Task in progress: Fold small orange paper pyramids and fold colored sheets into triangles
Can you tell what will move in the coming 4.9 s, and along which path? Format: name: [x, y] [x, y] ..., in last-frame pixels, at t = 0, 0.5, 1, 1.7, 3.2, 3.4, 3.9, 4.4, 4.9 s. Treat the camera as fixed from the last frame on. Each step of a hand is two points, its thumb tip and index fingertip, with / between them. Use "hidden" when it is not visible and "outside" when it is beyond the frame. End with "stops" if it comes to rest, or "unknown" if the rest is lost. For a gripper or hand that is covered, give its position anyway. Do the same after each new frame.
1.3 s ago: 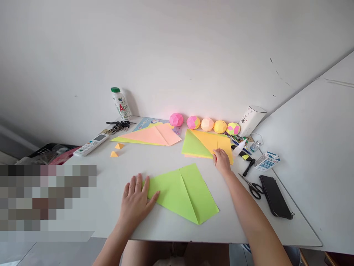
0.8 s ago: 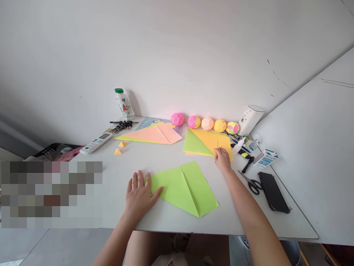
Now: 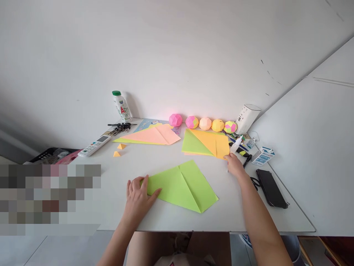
large lime green paper sheet: [182, 185] [185, 184] [178, 206] [177, 205] [181, 205] [181, 205] [182, 204] [218, 126] [170, 181]
left hand: [158, 188]/[148, 176] [150, 187]/[150, 189] [140, 232]/[149, 234] [183, 242]/[185, 207] [165, 205]/[158, 185] [166, 206]/[157, 186] [160, 202]/[156, 188] [126, 191]/[129, 190] [128, 193]/[130, 189]
right hand: [231, 163]/[223, 159] [207, 167]/[207, 164] [201, 176]/[205, 173] [198, 176]/[204, 171] [200, 177]/[201, 173] [201, 177]/[201, 174] [204, 177]/[206, 174] [230, 160]/[229, 162] [187, 200]/[185, 208]

